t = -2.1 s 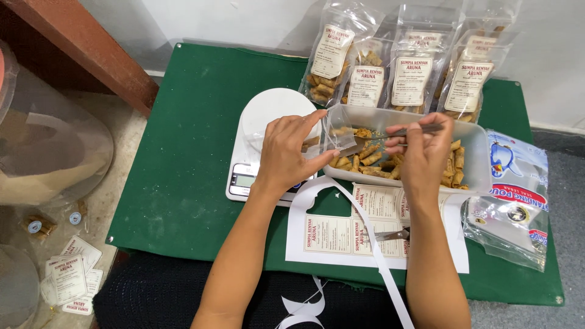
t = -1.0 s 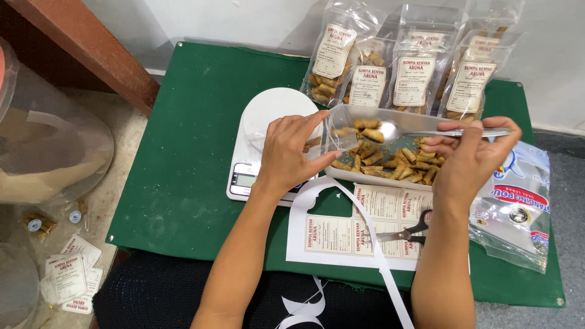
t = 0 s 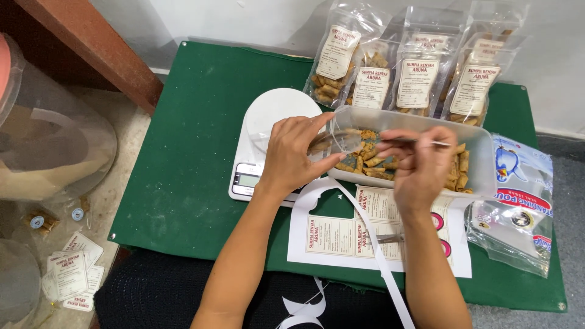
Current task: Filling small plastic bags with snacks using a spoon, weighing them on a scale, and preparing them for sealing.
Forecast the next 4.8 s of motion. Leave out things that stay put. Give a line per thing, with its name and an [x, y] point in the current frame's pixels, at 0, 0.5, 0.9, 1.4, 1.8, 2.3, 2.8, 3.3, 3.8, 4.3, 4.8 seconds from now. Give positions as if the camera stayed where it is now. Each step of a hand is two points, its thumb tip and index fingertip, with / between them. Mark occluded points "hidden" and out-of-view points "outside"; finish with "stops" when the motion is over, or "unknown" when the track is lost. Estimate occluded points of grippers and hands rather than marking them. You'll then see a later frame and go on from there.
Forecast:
metal spoon: [384, 140] [386, 138] [418, 122] [408, 128] [430, 136] [429, 141] [419, 145] [417, 147] [412, 144] [397, 145] [395, 145]
right hand: [433, 135]/[431, 136] [431, 135]/[429, 136] [485, 126]/[480, 129] [446, 122]/[446, 125] [478, 127]/[479, 126] [477, 124]/[476, 125] [460, 121]/[457, 127] [461, 124]/[458, 125] [451, 124]/[449, 120] [425, 132]/[428, 124] [437, 127]/[441, 123]

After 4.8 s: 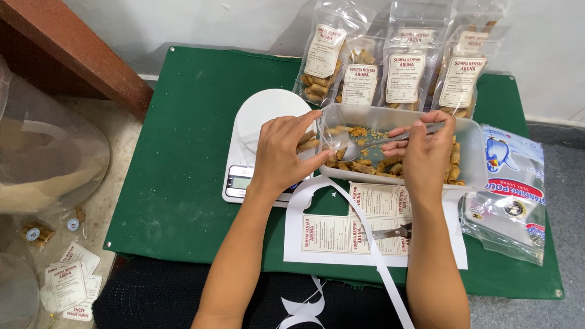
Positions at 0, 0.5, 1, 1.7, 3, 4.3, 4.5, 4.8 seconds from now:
metal spoon: [384, 141] [414, 133] [408, 128] [381, 135] [349, 136] [385, 130] [395, 134] [385, 139]
right hand: [424, 122]/[428, 117] [457, 122]/[465, 118] [456, 118]/[462, 118] [437, 132]/[437, 134] [381, 140]/[385, 139] [409, 120]/[409, 120] [430, 123]/[431, 118] [416, 124]/[416, 118]

